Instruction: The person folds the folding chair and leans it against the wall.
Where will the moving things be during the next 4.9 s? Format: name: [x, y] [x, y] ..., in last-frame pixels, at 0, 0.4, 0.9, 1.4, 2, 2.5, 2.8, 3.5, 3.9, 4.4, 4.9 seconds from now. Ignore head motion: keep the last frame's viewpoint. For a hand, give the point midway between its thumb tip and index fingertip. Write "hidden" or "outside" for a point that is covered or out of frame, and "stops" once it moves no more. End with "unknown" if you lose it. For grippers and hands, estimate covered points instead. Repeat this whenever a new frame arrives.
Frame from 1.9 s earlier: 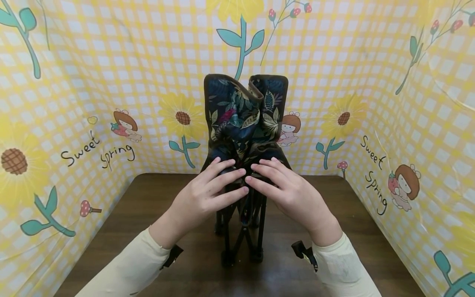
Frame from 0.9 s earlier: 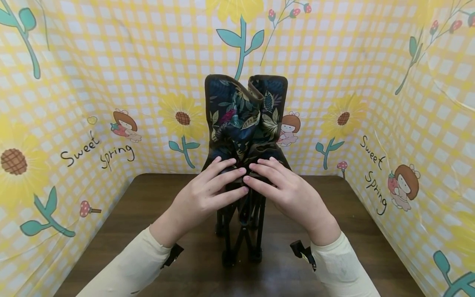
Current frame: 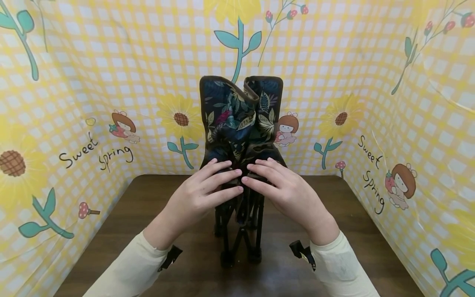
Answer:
left hand: [227, 187] [226, 187] [225, 186] [219, 184] [215, 181] [208, 181] [206, 184] [199, 186] [198, 187] [194, 192] [193, 198]
right hand: [243, 181] [245, 181] [247, 182] [251, 182] [258, 178] [264, 176] [266, 176] [274, 176] [277, 178] [281, 181] [284, 184]

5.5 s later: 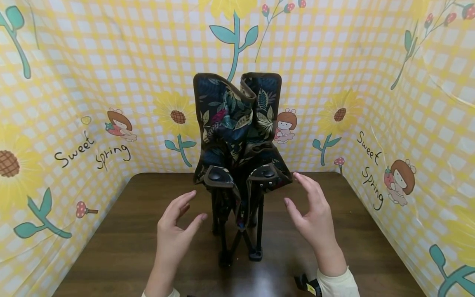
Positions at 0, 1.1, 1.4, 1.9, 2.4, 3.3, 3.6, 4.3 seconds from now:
left hand: [194, 203] [197, 209] [199, 211] [200, 213] [202, 216] [203, 219] [205, 220] [209, 224]
right hand: [282, 186] [283, 191] [282, 193] [280, 195] [276, 198] [271, 202] [269, 203] [262, 208]

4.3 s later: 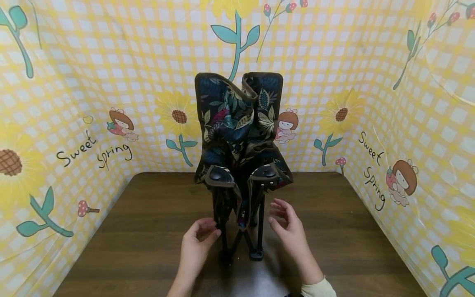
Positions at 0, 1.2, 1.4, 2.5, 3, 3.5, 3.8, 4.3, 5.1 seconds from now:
right hand: [263, 208] [256, 216] [256, 218] [254, 220] [254, 220] [254, 219] stops

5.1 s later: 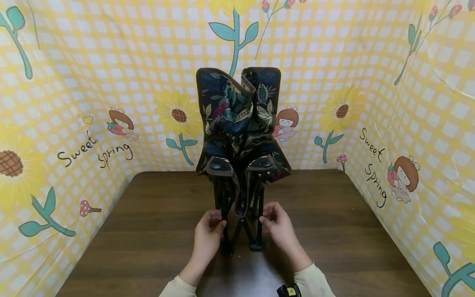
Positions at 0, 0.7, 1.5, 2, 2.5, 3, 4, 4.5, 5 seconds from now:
dark floral folding chair: [240, 149] [240, 148] [242, 146] [242, 145] [242, 145] [242, 144] [242, 142] stops
left hand: [217, 216] [217, 213] [218, 210] [219, 209] [219, 208] [219, 206] [219, 203] stops
right hand: [254, 212] [253, 210] [254, 207] [253, 206] [253, 204] [253, 203] [252, 200] stops

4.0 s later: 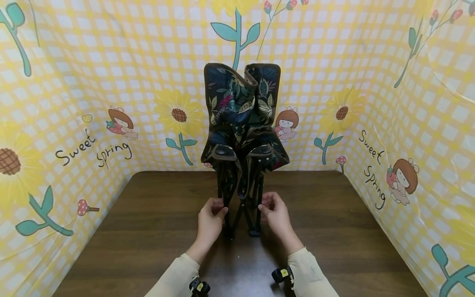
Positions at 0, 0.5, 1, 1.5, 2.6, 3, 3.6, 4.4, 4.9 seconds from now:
left hand: [219, 203] [219, 202] [219, 201] [219, 199] [218, 196] [218, 195] [218, 194] stops
right hand: [252, 200] [252, 199] [252, 198] [251, 197] [250, 195] [250, 195] [250, 193] [249, 191] [249, 189]

